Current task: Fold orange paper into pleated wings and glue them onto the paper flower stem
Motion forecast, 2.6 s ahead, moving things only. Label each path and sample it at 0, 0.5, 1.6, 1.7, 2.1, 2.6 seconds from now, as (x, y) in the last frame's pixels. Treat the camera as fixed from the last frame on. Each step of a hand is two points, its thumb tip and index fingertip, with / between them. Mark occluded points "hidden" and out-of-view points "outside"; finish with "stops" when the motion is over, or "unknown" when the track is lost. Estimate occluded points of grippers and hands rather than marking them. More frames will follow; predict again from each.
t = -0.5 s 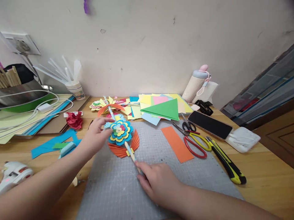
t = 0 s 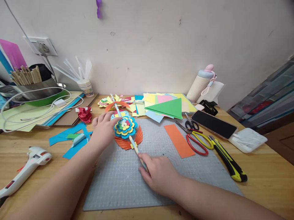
left hand: (110, 127)/(122, 118) (111, 127)/(122, 120) (139, 169)/(138, 177) (134, 157)/(136, 160) (106, 126)/(110, 119) (122, 107)/(114, 112)
right hand: (143, 168)/(140, 157) (143, 168)/(140, 157) (144, 159)/(147, 162) (145, 159)/(150, 164) (146, 158)/(145, 160) (144, 164)/(138, 151)

